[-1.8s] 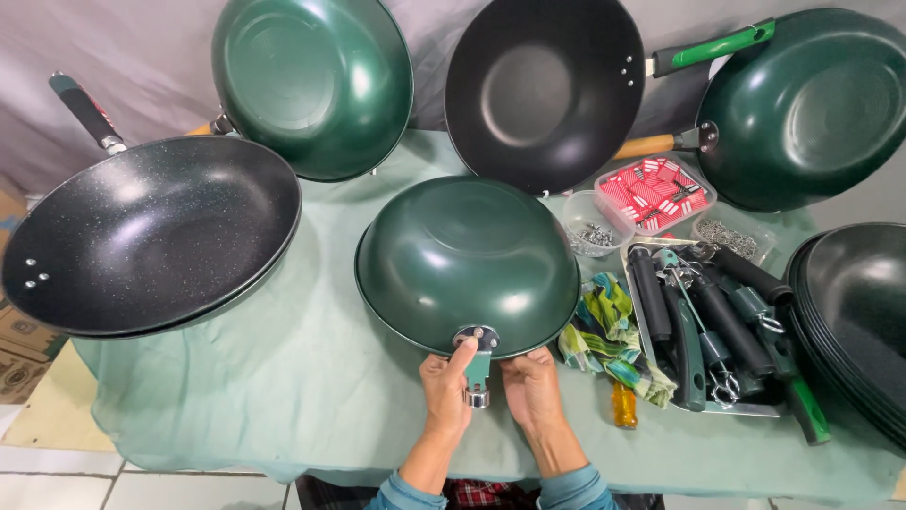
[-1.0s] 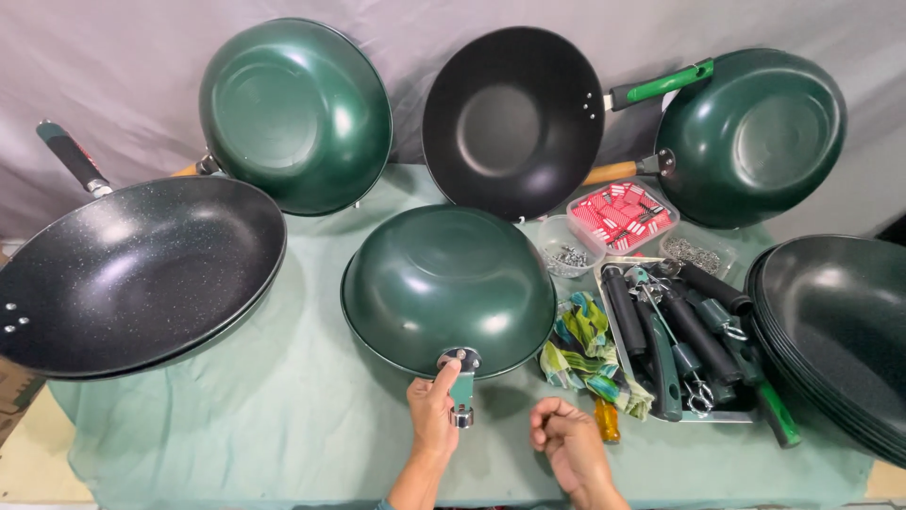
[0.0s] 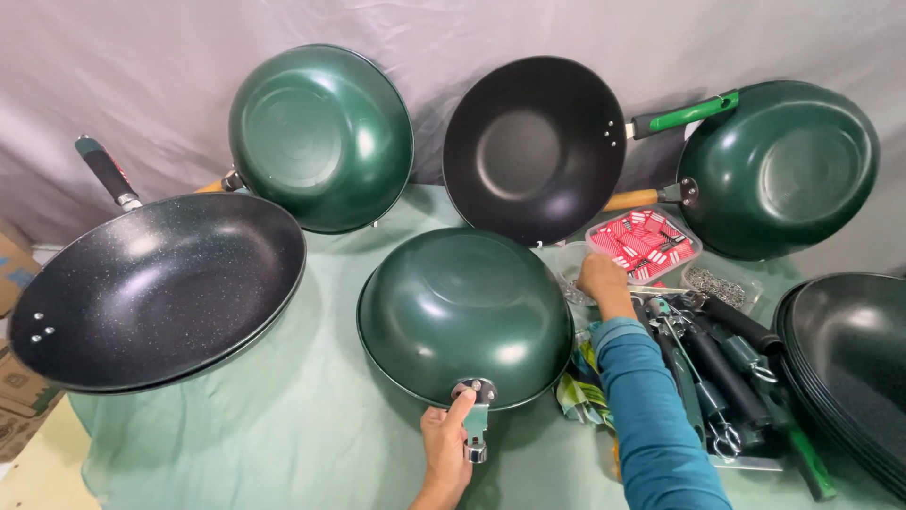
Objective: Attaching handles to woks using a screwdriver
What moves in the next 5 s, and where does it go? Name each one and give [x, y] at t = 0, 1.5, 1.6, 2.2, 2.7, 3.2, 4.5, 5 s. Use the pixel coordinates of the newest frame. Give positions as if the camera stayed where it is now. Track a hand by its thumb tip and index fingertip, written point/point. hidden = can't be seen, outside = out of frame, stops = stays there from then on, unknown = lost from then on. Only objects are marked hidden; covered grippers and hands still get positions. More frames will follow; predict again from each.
left hand: [470, 391]/[474, 404] [469, 385]/[475, 389] [468, 385]/[474, 387] [467, 386]/[459, 416] [471, 386]/[477, 388] [471, 384]/[475, 395] [470, 386]/[474, 390] [470, 386]/[472, 386]
right hand: [585, 279]/[591, 269] [488, 402]/[487, 386] [487, 401]/[486, 385] [481, 402]/[494, 385] [482, 397]/[497, 388] [524, 404]/[503, 400] [487, 395]/[501, 396] [491, 399]/[500, 395]

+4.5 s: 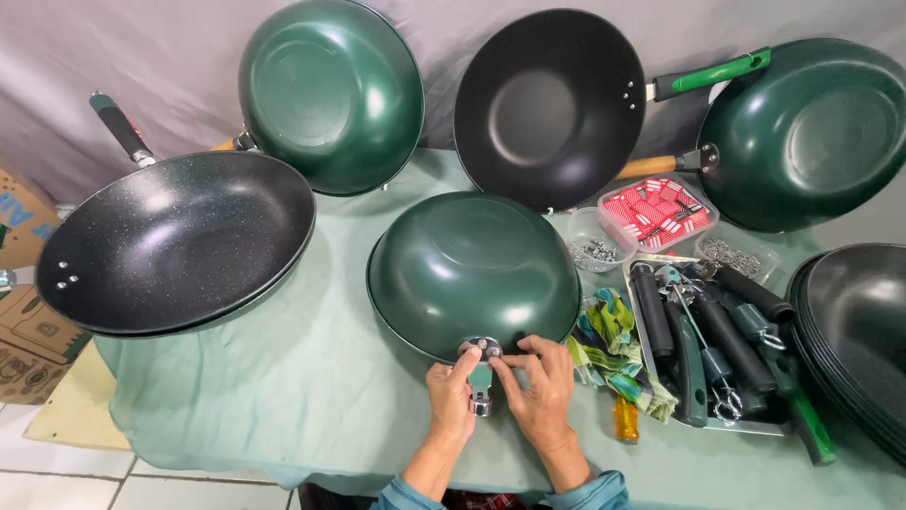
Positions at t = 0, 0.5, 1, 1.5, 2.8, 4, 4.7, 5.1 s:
right hand: [493, 357]/[507, 359] [497, 361]/[507, 357] [494, 356]/[504, 350] [552, 316]/[554, 306] [597, 236]/[591, 235] [519, 386]/[518, 390] [496, 381]/[486, 370] [493, 369]/[487, 360]

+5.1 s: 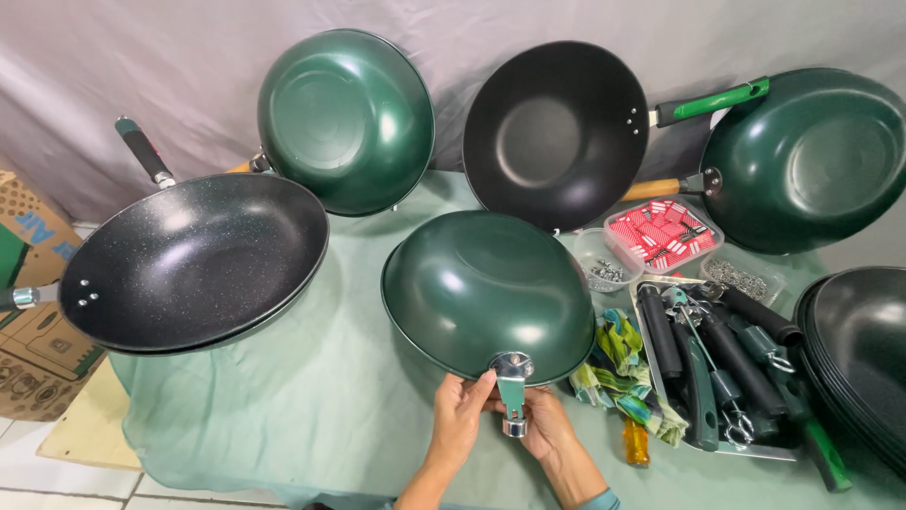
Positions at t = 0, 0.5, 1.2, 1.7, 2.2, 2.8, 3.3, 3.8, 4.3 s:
left hand: [492, 373]/[495, 366] [491, 377]/[495, 370] [488, 377]/[490, 373] [489, 379]/[492, 387] [490, 379]/[490, 390] [484, 381]/[487, 392] [486, 385]/[489, 396] [484, 381]/[486, 392] [482, 381]/[485, 389]
right hand: [505, 389]/[498, 380] [495, 375]/[495, 377] [492, 375]/[487, 379] [510, 388]/[507, 387] [619, 370]/[608, 373] [599, 275]/[591, 270] [601, 269]/[604, 264] [565, 302]/[570, 306] [493, 383]/[494, 377]

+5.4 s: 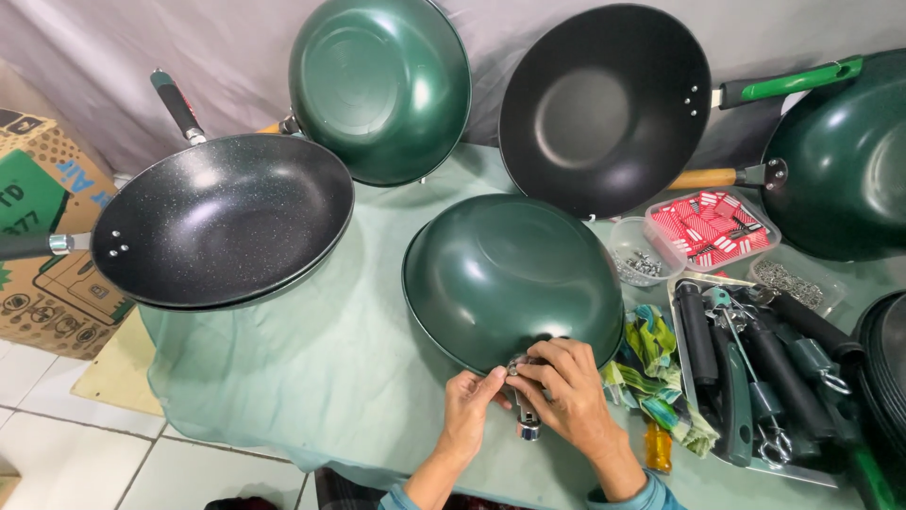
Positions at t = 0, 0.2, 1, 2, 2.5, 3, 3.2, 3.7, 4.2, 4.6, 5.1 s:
green wok with metal handle bracket: [512, 285] [512, 286] [512, 287] [513, 286] [512, 285] [509, 287] [510, 290] [509, 292] [504, 292] [507, 294] [539, 270]
left hand: [502, 372]/[500, 388] [504, 370]/[506, 390] [504, 372]/[508, 386] [505, 373]/[509, 388] [506, 371]/[503, 400] [488, 367]/[490, 381] [490, 367]/[490, 383] [484, 371]/[486, 386] [429, 362]/[410, 298] [399, 329]/[420, 287] [387, 322]/[409, 250]
right hand: [513, 378]/[522, 368] [535, 380]/[515, 362] [553, 382]/[517, 369] [523, 375]/[517, 370] [516, 372]/[520, 372] [610, 333]/[611, 314] [622, 327]/[637, 313] [612, 334]/[619, 318] [609, 331]/[617, 316] [638, 320]/[625, 308] [604, 329]/[606, 307]

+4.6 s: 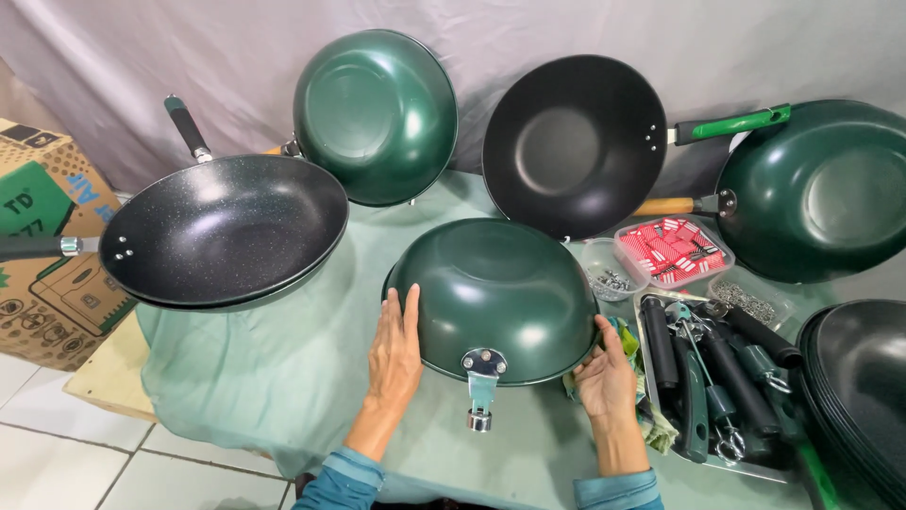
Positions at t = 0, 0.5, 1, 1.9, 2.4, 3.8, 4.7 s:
green wok with metal handle bracket: [490, 299] [518, 275] [508, 262] [489, 297] stops
yellow-handled screwdriver: [632, 442] [632, 442] [632, 442] [632, 442] [632, 442] hidden [500, 303]
left hand: [390, 333]/[411, 292] [380, 319]/[402, 254] [402, 314]/[396, 284] [420, 361]/[439, 364] [456, 394]/[463, 405] [627, 450]/[641, 401] [409, 317]/[372, 303]
right hand: [611, 329]/[599, 319] [580, 338]/[582, 319] [557, 340]/[570, 321] [590, 334]/[609, 315] [602, 347]/[606, 326] unknown

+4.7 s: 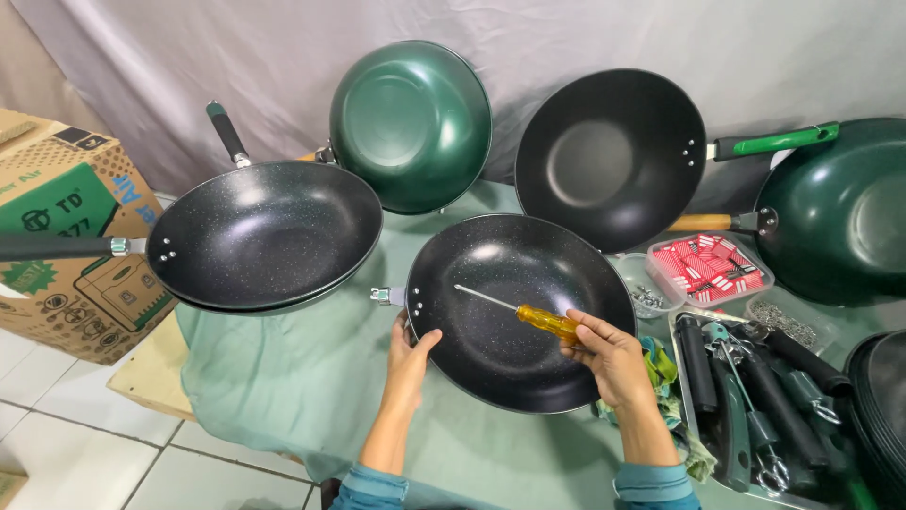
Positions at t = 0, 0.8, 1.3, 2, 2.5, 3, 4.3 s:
yellow-handled screwdriver: [534, 316] [520, 308] [498, 289] stops
left hand: [443, 327]/[404, 310] [405, 301]/[411, 294] [425, 295]/[426, 290] stops
right hand: [577, 329]/[571, 314] [567, 316]/[562, 302] [540, 292]/[535, 279] [543, 297]/[539, 284] [544, 297]/[538, 285] [544, 298]/[538, 285] [548, 294]/[551, 277]

